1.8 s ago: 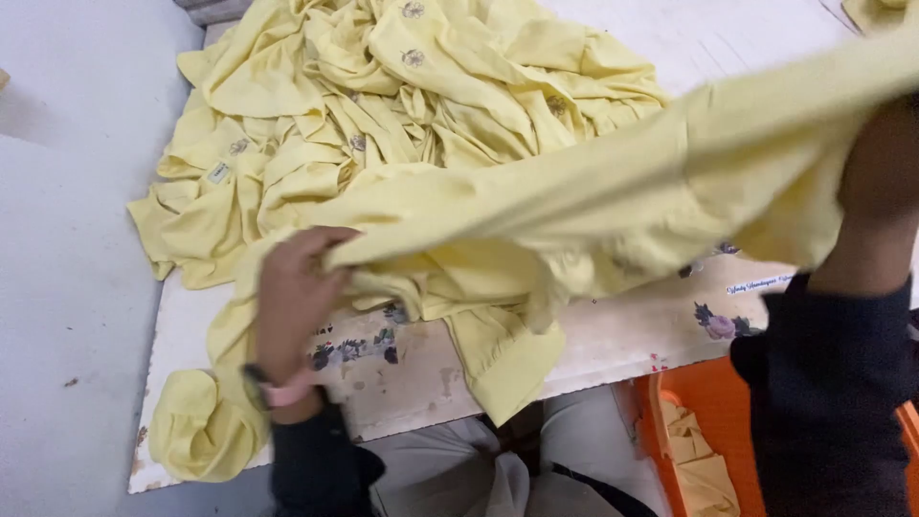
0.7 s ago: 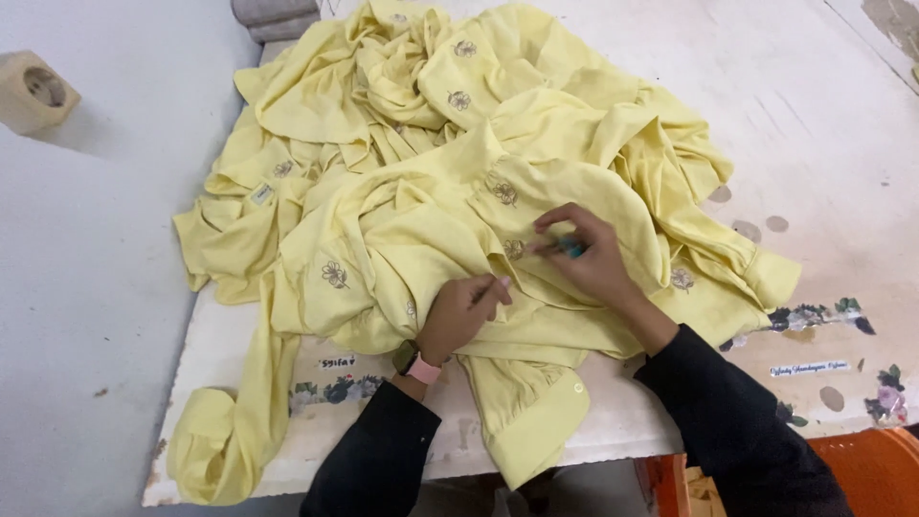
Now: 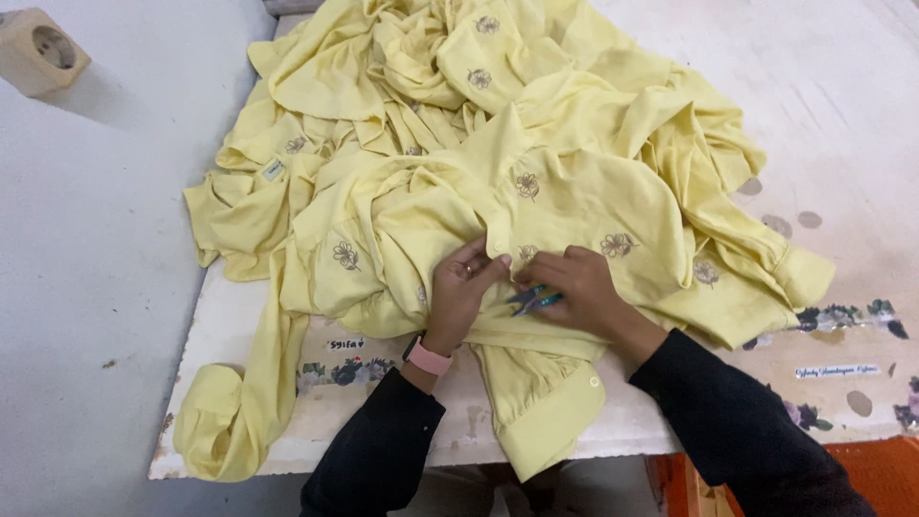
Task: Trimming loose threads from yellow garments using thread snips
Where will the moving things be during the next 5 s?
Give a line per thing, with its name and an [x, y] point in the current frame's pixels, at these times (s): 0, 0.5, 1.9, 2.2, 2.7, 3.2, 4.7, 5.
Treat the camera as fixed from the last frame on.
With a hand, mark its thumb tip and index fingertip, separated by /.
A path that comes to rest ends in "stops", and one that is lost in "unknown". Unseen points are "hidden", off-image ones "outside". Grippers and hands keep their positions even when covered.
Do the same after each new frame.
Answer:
teal thread snips: [534, 299] [531, 256] [549, 243] [553, 277] [533, 257] [549, 255] [534, 263] [569, 244]
left hand: [510, 254]/[504, 233] [520, 265]/[512, 244] [471, 242]/[473, 225] [515, 270]/[503, 221] [488, 249]/[457, 198] [488, 244]/[486, 229] [498, 260]/[455, 201] [427, 234]/[404, 207]
right hand: [513, 303]/[519, 283] [529, 258]/[525, 247] [536, 254]/[542, 226] [535, 268]/[528, 260] [529, 261]/[529, 242] [534, 259]/[538, 237] [527, 267]/[529, 254] [555, 251]/[562, 229]

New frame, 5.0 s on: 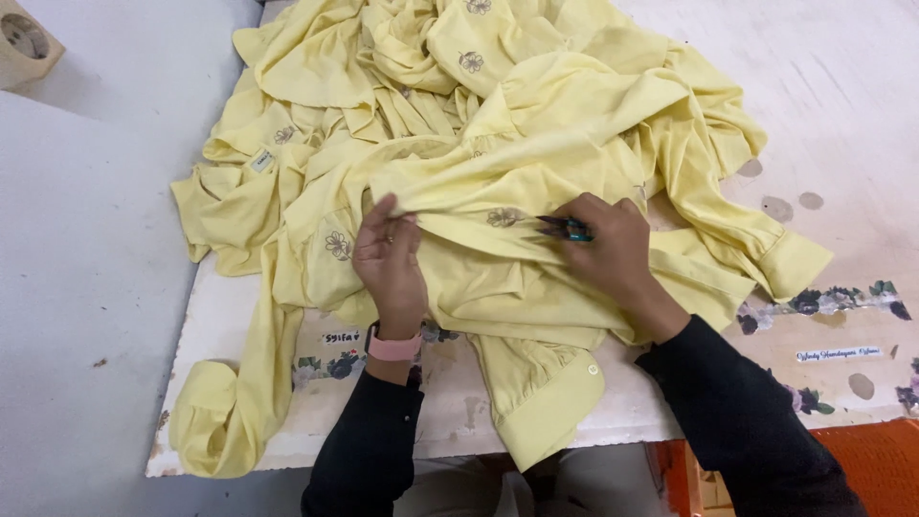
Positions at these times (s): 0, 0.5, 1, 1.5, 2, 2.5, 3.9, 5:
yellow flower-embroidered shirt: [524, 198] [526, 196] [527, 201] [512, 209] [521, 278] [547, 296] [528, 293] [516, 299]
teal thread snips: [563, 228] [522, 245] [517, 252] [568, 342] [593, 477] [556, 462] [533, 443] [562, 462]
left hand: [416, 222]/[391, 194] [447, 225]/[375, 177] [455, 229]/[378, 175] [362, 233]/[294, 189] [489, 412]/[507, 367] [516, 427]/[525, 400] [469, 413]/[424, 338] [506, 462]/[484, 406]
right hand: [548, 237]/[555, 214] [521, 247]/[520, 233] [517, 254]/[518, 243] [589, 318]/[580, 315] [608, 441]/[591, 436] [574, 464]/[569, 457] [531, 447]/[530, 429] [554, 467]/[559, 452]

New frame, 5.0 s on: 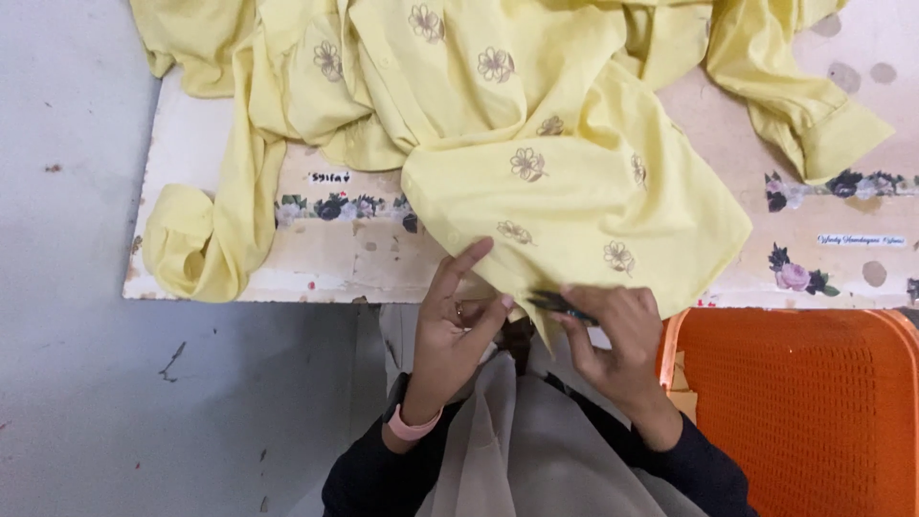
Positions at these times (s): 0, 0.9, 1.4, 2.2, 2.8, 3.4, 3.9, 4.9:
yellow flower-embroidered shirt: [538, 122] [541, 113] [539, 131] [535, 133] [559, 122] [560, 116] [580, 112] [595, 138]
teal thread snips: [561, 306] [555, 238] [554, 245] [505, 355] [635, 290] [727, 285] [612, 301] hidden
left hand: [503, 300]/[485, 244] [478, 237]/[491, 215] [508, 350]/[506, 302] [469, 327]/[464, 285] [550, 309]/[560, 319] [536, 264]/[561, 255] [565, 305]/[534, 343] [520, 262]/[529, 256]
right hand: [552, 311]/[561, 295] [544, 241]/[550, 220] [524, 253]/[546, 221] [504, 355]/[520, 338] [585, 280]/[579, 289] [693, 255]/[703, 256] [598, 300]/[623, 284] [835, 478]/[806, 427]

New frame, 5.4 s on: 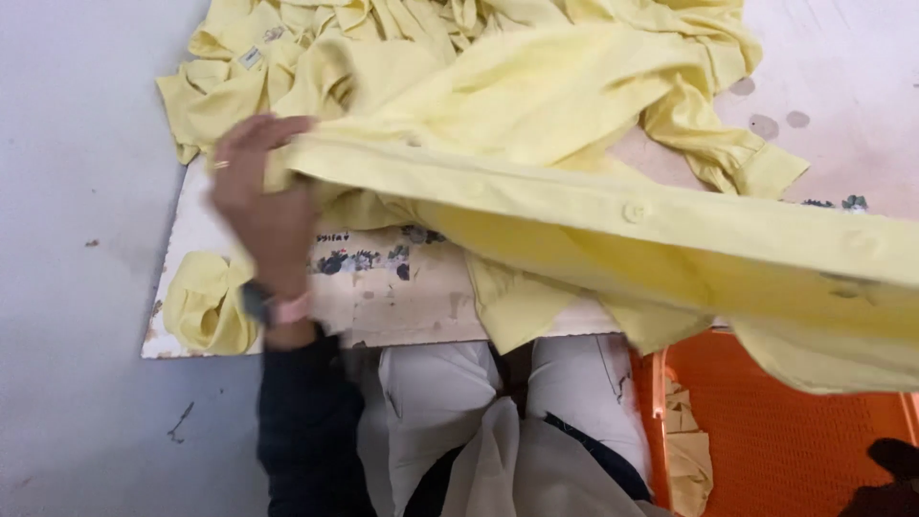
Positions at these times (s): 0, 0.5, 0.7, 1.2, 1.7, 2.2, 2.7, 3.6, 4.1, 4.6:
yellow flower-embroidered shirt: [574, 201] [531, 249] [523, 252] [523, 258] [517, 260] [509, 246] [504, 252] [480, 260] [525, 224] [579, 147]
teal thread snips: hidden hidden [868, 177] [754, 175] [573, 157] [558, 172] [547, 181] [550, 190] hidden hidden
left hand: [298, 151]/[304, 130] [160, 175]/[167, 182] [208, 190]/[215, 197] [378, 160]/[370, 123] [528, 175]/[523, 176] [513, 149]/[513, 155] [522, 166]/[514, 168] [296, 164]/[277, 149] [292, 229]/[273, 231] [362, 47]/[360, 23]

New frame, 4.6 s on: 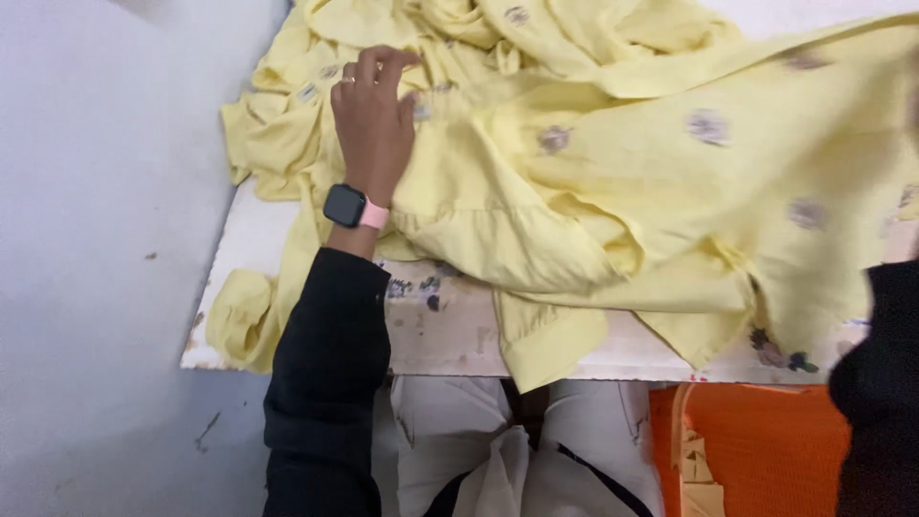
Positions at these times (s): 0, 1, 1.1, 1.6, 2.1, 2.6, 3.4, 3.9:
yellow flower-embroidered shirt: [617, 194] [655, 203] [656, 205] [653, 206] [650, 211] [644, 210] [617, 211] [622, 197]
teal thread snips: hidden [662, 279] [649, 279] [611, 270] [651, 272] [645, 268] [675, 299] [640, 227]
left hand: [423, 91]/[424, 71] [606, 245]/[591, 248] [604, 246]/[586, 247] [609, 257]/[585, 255] [566, 275]/[547, 264] [441, 364]/[423, 330] [559, 226]/[541, 220] [558, 218]/[544, 203]

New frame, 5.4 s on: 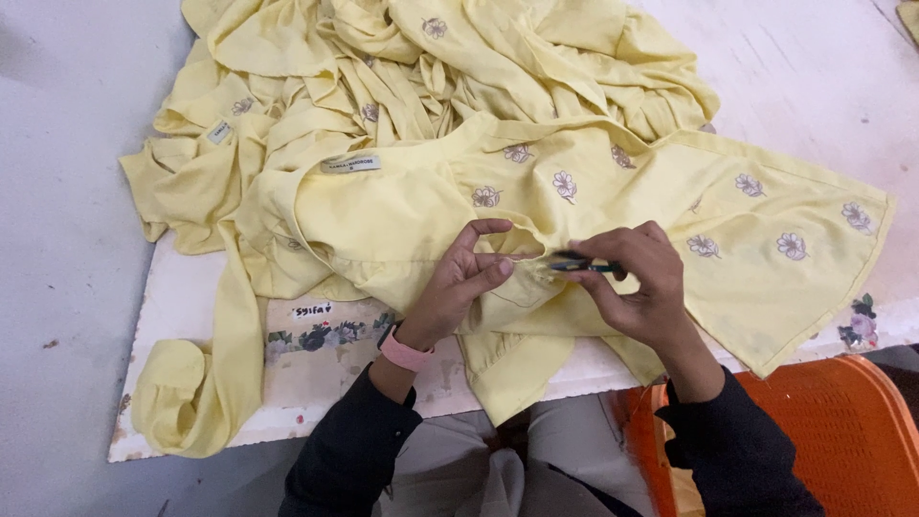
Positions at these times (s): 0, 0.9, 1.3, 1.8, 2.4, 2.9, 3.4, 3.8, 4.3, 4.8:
yellow flower-embroidered shirt: [557, 227] [550, 229] [546, 245] [556, 258] [571, 266] [570, 270] [560, 267] [562, 266] [563, 271] [572, 281]
teal thread snips: [582, 264] [555, 477] [557, 475] [614, 444] [571, 424] [600, 446] [584, 410] [566, 406] [570, 408] [566, 394]
left hand: [505, 263]/[505, 232] [451, 221]/[430, 186] [430, 253]/[412, 264] [469, 399]/[460, 417] [527, 364]/[536, 369] [523, 393]/[535, 379] [512, 394]/[520, 365] [512, 400]/[518, 376] [525, 402]/[536, 404] [557, 440]/[542, 442]
right hand: [566, 266]/[566, 249] [555, 475]/[532, 480] [578, 470]/[562, 463] [597, 419]/[577, 406] [572, 384]/[565, 381] [565, 415]/[553, 412] [580, 415]/[582, 397] [572, 404]/[571, 395] [571, 409]/[577, 397] [553, 399]/[550, 383]

